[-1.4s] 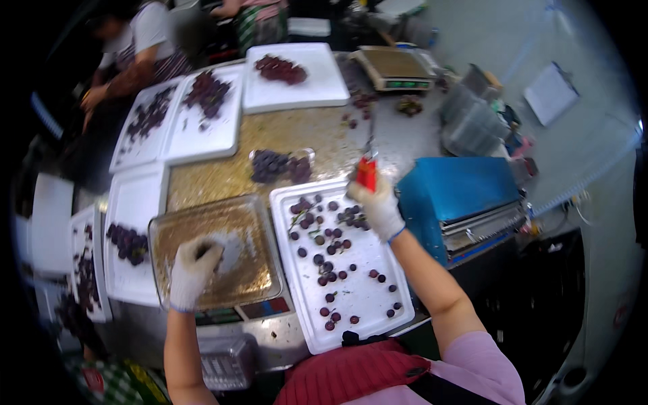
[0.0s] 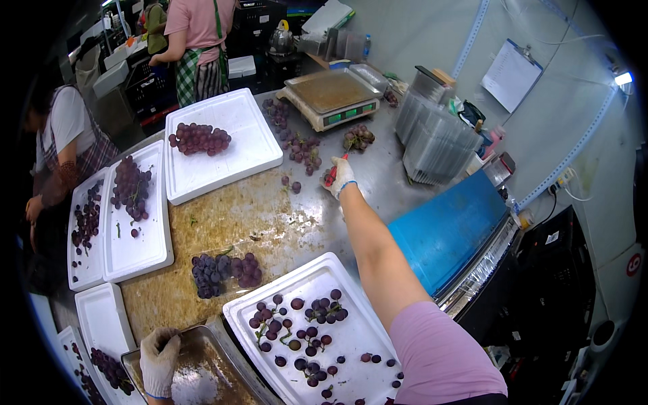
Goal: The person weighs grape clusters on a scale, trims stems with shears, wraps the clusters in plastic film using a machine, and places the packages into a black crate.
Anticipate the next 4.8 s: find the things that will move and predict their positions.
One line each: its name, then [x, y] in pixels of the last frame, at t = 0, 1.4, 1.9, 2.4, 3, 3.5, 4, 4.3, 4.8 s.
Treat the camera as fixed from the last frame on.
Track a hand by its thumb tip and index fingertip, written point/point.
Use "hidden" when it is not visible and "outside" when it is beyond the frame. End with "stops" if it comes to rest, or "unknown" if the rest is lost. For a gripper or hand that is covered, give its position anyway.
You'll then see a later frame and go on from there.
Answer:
red-handled shears: [333, 172] [333, 154] [347, 232] outside [426, 379] [414, 370] [406, 370] stops
green and reddish grape cluster: [357, 138] [356, 139] [264, 206] outside [341, 391] [330, 394] [324, 385] [322, 383] [315, 375]
left hand: [175, 340]/[178, 339] [187, 367]/[190, 361] outside/[269, 403] outside/[304, 404] [299, 385]/[325, 369] [315, 386]/[319, 368] [325, 376]/[313, 364] [330, 374]/[312, 360] [299, 367]/[305, 355]
right hand: [332, 158]/[331, 164] [334, 137]/[335, 143] [347, 218]/[337, 236] outside [447, 394]/[425, 383] [423, 386]/[414, 365] [412, 385]/[404, 366] [404, 387]/[401, 369] [413, 379]/[412, 363]

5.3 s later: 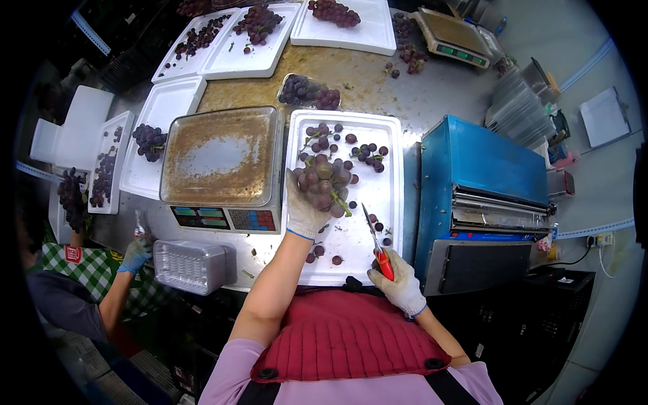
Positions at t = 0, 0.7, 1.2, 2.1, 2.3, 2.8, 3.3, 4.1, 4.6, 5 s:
red-handled shears: [381, 255] [392, 243] [391, 242] [384, 250] [384, 251] [398, 239] [393, 239] [392, 240] [396, 225] [369, 219]
green and reddish grape cluster: [324, 184] [337, 193] [340, 196] [335, 195] [334, 196] [337, 220] [341, 232] [341, 231] [326, 210] [322, 206]
left hand: [282, 172]/[310, 169] [314, 175]/[338, 172] [322, 178]/[345, 176] [307, 176]/[331, 177] [309, 179]/[333, 175] [337, 223]/[345, 196] [341, 231]/[351, 207] [351, 230]/[354, 204] [300, 189]/[321, 189] [294, 184]/[317, 187]
right hand: [372, 273]/[381, 251] [401, 260]/[406, 239] [404, 259]/[406, 240] [385, 265]/[391, 247] [386, 264]/[391, 253] [404, 258]/[406, 238] [400, 260]/[405, 241] [403, 255]/[407, 241] [394, 242]/[406, 223] [367, 226]/[373, 207]

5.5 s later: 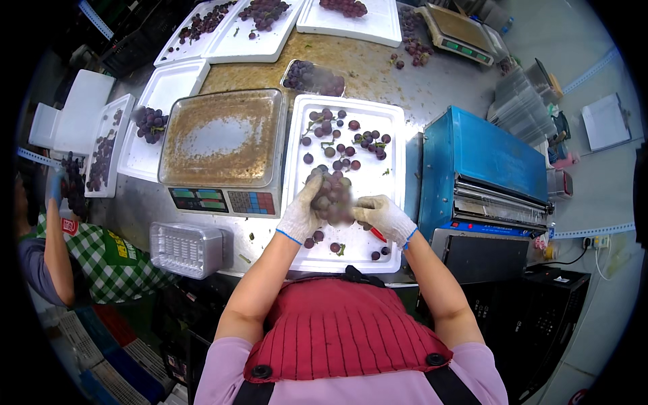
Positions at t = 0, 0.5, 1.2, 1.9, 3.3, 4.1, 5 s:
red-handled shears: [374, 231] [373, 229] [367, 222] [368, 225] [391, 227] stops
green and reddish grape cluster: [332, 197] [330, 186] [345, 183] [349, 193] hidden [364, 200] [364, 200]
pair of white work gloves: hidden hidden hidden hidden [405, 272] [442, 303] [393, 356]
left hand: [315, 173]/[324, 185] [307, 161]/[320, 175] [325, 162]/[346, 165] [302, 180]/[329, 178] [392, 208]/[387, 214] [425, 257]/[423, 256] [440, 311]/[429, 315]
right hand: [350, 212]/[348, 215] [343, 199]/[342, 202] [358, 200]/[356, 201] [368, 210]/[369, 206] [428, 288]/[417, 258] [434, 312]/[435, 303] [391, 359]/[392, 360]

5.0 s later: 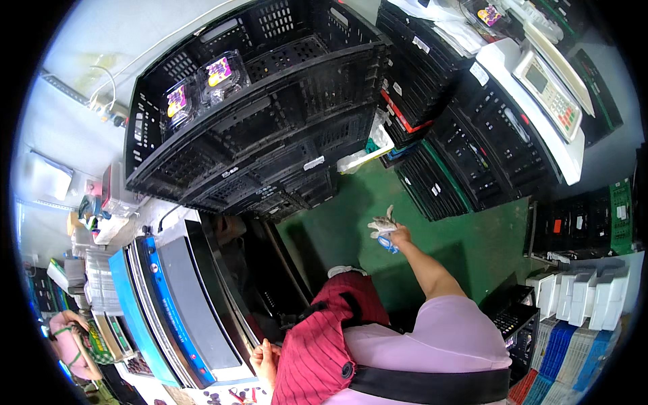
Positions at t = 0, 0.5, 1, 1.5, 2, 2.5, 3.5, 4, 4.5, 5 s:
pair of white work gloves: [384, 230] [341, 239] [245, 307] [191, 316] hidden hidden hidden hidden hidden hidden
left hand: [264, 343]/[273, 353] [307, 347]/[310, 347] [243, 309]/[244, 292] [222, 352]/[223, 331] [184, 337]/[181, 325] [170, 324]/[168, 316] [186, 326]/[186, 319] outside outside outside
right hand: [388, 231]/[390, 225] [346, 242]/[339, 228] [260, 284]/[248, 265] [179, 303]/[176, 298] unknown

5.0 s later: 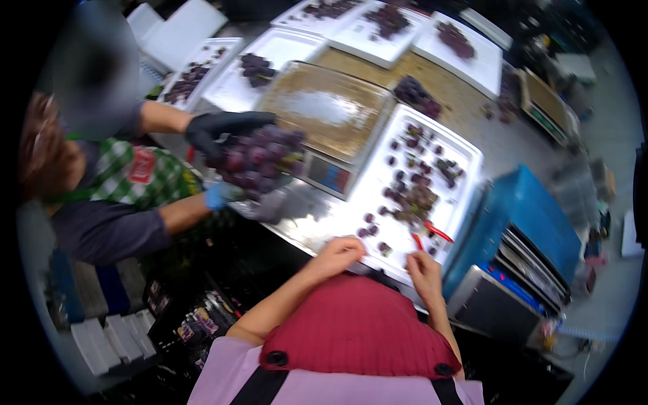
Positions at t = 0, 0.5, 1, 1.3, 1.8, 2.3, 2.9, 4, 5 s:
large dark purple grape cluster: [259, 159] [259, 159] [260, 154] [234, 135] [278, 60] [376, 27] [280, 11] [284, 48] [286, 47]
left hand: [358, 252]/[362, 255] [338, 235]/[343, 239] [325, 236]/[330, 238] [321, 239]/[327, 242] [310, 248]/[316, 248] [312, 240]/[317, 241] [195, 176]/[216, 165] [232, 191]/[240, 183] [287, 202]/[287, 178]
right hand: [408, 257]/[407, 259] [373, 202]/[370, 202] [321, 147]/[335, 163] [296, 114]/[317, 128] outside/[344, 2] outside outside [312, 48]/[319, 51] [339, 204]/[343, 202]

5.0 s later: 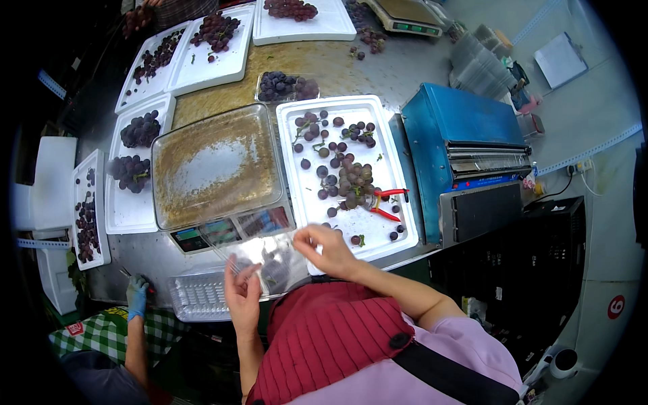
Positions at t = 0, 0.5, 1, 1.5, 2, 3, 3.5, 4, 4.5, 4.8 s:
green and reddish grape cluster: [356, 184] [355, 179] [362, 180] [373, 172] [359, 176] [358, 189] [358, 181] stops
empty clear plastic container: [258, 253] [281, 274] [281, 262] [263, 246] [188, 327] hidden hidden hidden hidden hidden
clear plastic container of grapes: [288, 86] [288, 86] [288, 86] [288, 86] [288, 86] [288, 86] [292, 97] [286, 79] [215, 163] [212, 180]
left hand: [253, 276]/[235, 255] [266, 280]/[260, 269] [275, 280]/[268, 271] [236, 254]/[230, 240] [176, 312]/[175, 306] [224, 121]/[222, 125] [257, 96]/[259, 101] [249, 81]/[251, 84] [176, 170]/[175, 175] [168, 199]/[166, 184]
right hand: [296, 244]/[298, 240] [355, 198]/[363, 197] [370, 188]/[373, 193] [397, 172]/[398, 174] [384, 173]/[388, 175] [379, 204]/[384, 202] [320, 85]/[321, 95] [319, 64]/[323, 70] [251, 139]/[256, 145] [257, 154]/[260, 135]

